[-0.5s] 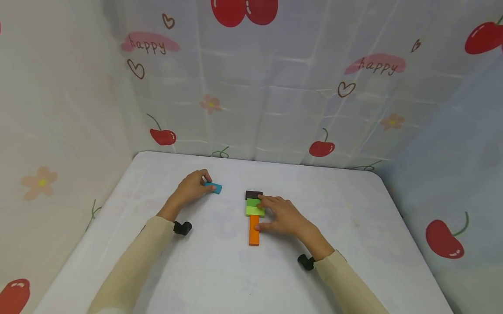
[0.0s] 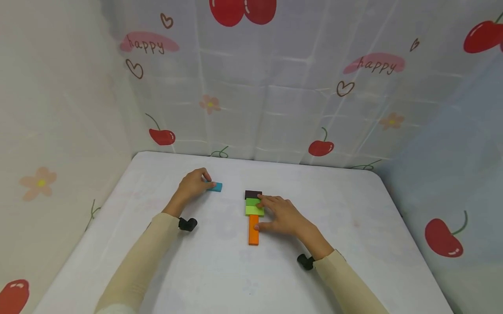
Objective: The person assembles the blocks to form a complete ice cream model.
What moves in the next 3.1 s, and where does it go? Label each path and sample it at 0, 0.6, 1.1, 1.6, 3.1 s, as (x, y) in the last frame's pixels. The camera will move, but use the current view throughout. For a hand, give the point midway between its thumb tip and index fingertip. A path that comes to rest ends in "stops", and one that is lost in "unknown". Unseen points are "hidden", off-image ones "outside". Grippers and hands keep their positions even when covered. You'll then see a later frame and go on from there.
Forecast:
blue block: (215, 187) (231, 181) (246, 180) (255, 179) (256, 187)
left hand: (215, 182) (230, 178) (245, 176) (253, 176) (255, 185)

